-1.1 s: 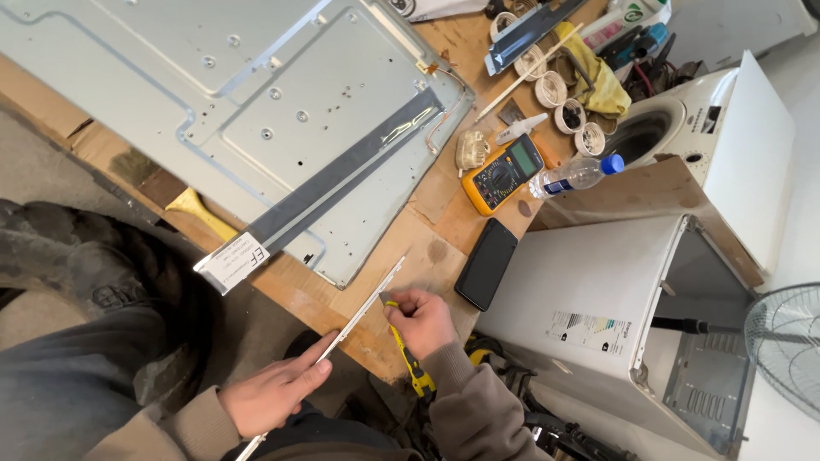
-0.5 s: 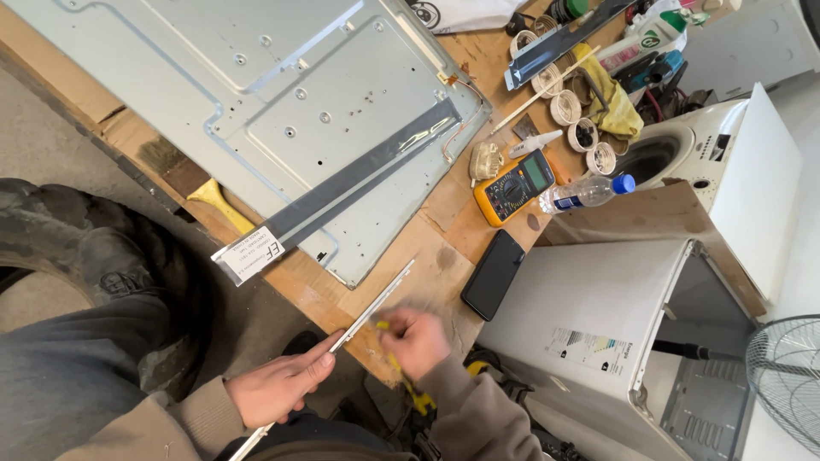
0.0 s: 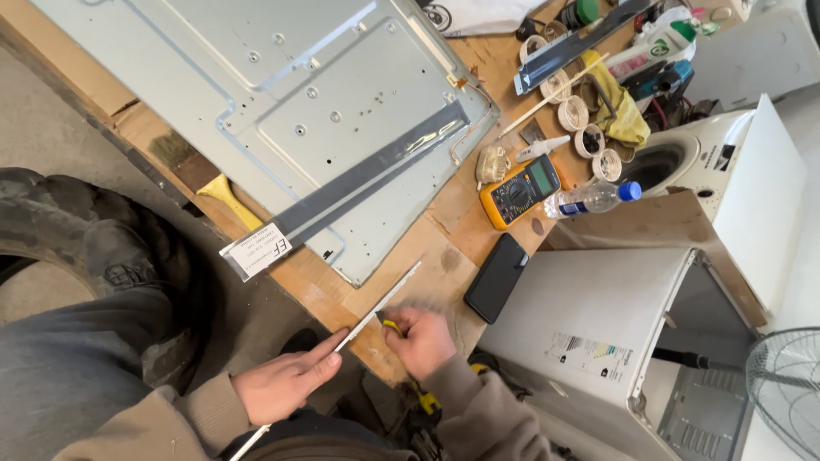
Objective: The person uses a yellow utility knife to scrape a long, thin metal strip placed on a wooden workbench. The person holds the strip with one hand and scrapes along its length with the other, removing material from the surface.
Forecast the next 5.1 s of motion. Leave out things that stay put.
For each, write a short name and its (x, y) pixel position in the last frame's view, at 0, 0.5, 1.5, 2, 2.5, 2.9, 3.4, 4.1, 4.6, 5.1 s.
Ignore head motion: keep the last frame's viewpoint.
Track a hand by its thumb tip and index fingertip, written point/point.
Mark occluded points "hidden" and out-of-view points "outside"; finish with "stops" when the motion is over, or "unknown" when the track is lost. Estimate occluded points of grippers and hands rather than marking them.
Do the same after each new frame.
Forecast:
yellow utility knife: (410, 370) (406, 371) (398, 383) (400, 381) (401, 380) (400, 381) (395, 389) (408, 376) (395, 386) (396, 387)
right hand: (385, 331)/(387, 316) (383, 331)/(383, 319) (378, 339)/(376, 327) (376, 339)/(378, 327) (380, 340)/(379, 327) (381, 341)/(380, 330) (371, 346)/(374, 333) (391, 332)/(392, 320) (380, 326)/(376, 330) (379, 324)/(378, 328)

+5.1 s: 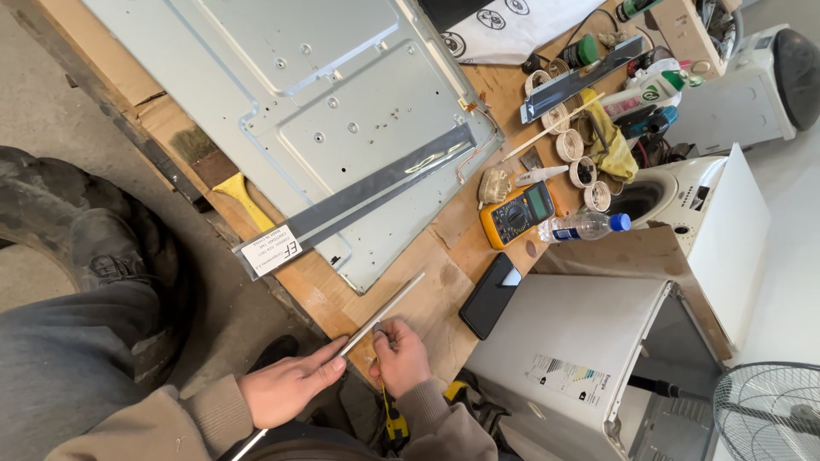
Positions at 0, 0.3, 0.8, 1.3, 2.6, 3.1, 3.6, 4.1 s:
yellow utility knife: (387, 397) (387, 392) (377, 399) (385, 394) (388, 388) (402, 355) (389, 359) (393, 348)
right hand: (375, 334)/(373, 337) (373, 333)/(372, 342) (360, 343)/(354, 345) (368, 336)/(368, 343) (369, 337)/(368, 342) (381, 343)/(386, 330) (365, 360)/(371, 345) (377, 348)/(379, 335)

